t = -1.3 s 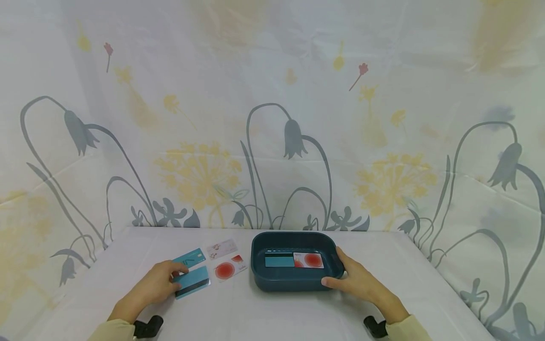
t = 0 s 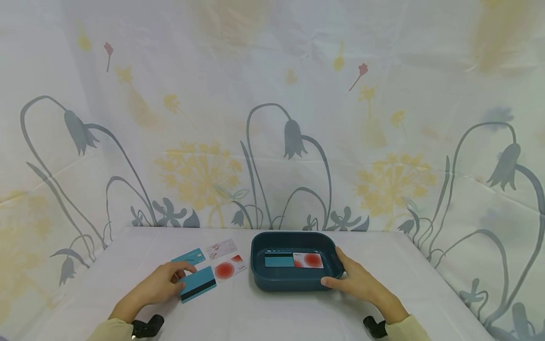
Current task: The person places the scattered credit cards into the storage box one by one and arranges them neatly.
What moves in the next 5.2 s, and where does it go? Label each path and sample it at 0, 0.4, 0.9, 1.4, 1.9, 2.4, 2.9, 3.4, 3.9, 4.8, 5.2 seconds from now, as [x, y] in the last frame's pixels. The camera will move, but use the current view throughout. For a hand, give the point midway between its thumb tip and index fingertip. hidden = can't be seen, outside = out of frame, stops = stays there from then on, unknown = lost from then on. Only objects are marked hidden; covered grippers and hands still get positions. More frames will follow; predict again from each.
teal card with black stripe: [198, 284] [202, 280] [208, 278] [220, 281] [228, 282] [232, 279] [251, 267] [274, 259] [292, 259] [305, 263] [307, 264]
left hand: [195, 279] [199, 274] [207, 272] [219, 273] [228, 275] [230, 271] [249, 259] [271, 251] [289, 250] [303, 257] [305, 260]

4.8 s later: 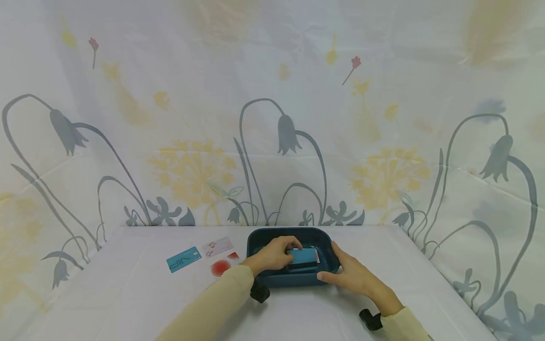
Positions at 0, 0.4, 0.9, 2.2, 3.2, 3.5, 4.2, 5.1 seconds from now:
teal card with black stripe: [301, 259] [303, 260] [304, 259] [307, 266] stops
left hand: [299, 253] [301, 256] [301, 257] [304, 263] [306, 266] [306, 266] [304, 259] [271, 253]

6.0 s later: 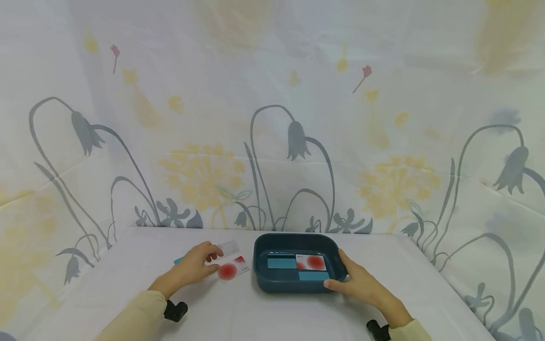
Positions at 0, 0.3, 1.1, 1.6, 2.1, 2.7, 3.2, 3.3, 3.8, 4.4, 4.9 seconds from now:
teal VIP card: [179, 260] [179, 260] [179, 260] [191, 260] [191, 260] [191, 260] [193, 259] [193, 259] [191, 260] [190, 260] [188, 264]
left hand: [223, 260] [213, 262] [193, 259] [189, 259] [190, 259] [192, 261] [190, 261] [191, 261] [190, 260] [187, 259] [185, 260]

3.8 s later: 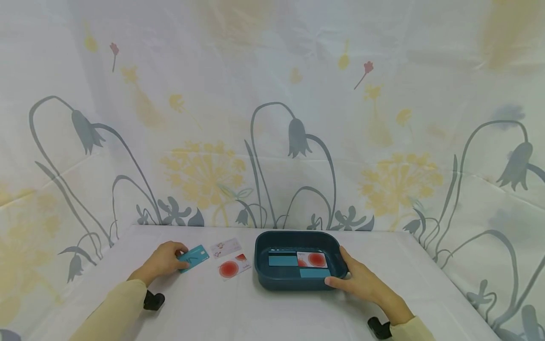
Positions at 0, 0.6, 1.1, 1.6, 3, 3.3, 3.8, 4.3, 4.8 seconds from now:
teal VIP card: [192, 259] [191, 259] [190, 262] [190, 261] [229, 251] [236, 248] [249, 244] [267, 247] [277, 253]
left hand: [192, 258] [189, 257] [187, 258] [189, 258] [227, 245] [233, 242] [247, 239] [264, 241] [276, 246]

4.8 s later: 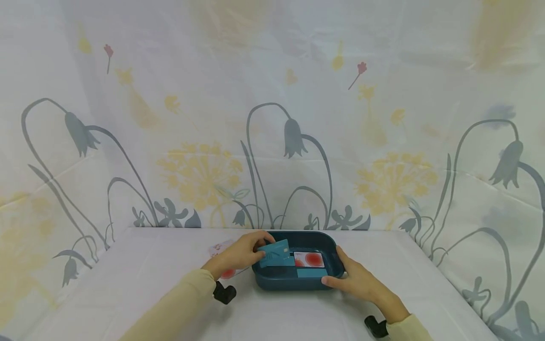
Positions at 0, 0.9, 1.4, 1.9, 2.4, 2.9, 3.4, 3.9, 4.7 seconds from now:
teal VIP card: [273, 253] [280, 262] [281, 266] [282, 267] [281, 267] [281, 270] stops
left hand: [272, 247] [281, 255] [281, 259] stops

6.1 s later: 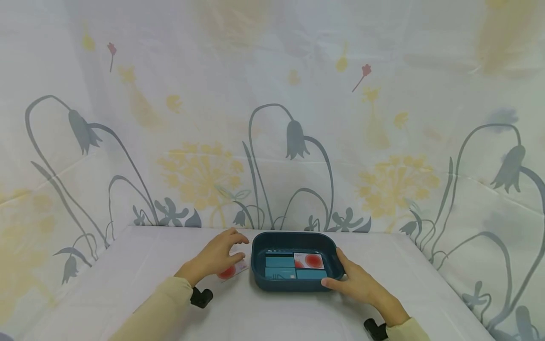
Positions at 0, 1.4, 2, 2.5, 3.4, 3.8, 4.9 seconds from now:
white card with red circle: [231, 271] [231, 268] [231, 268] [231, 268] [232, 267] [231, 268] [229, 252]
left hand: [249, 248] [236, 267] [234, 266] [233, 267] [233, 269] [234, 270] [230, 254]

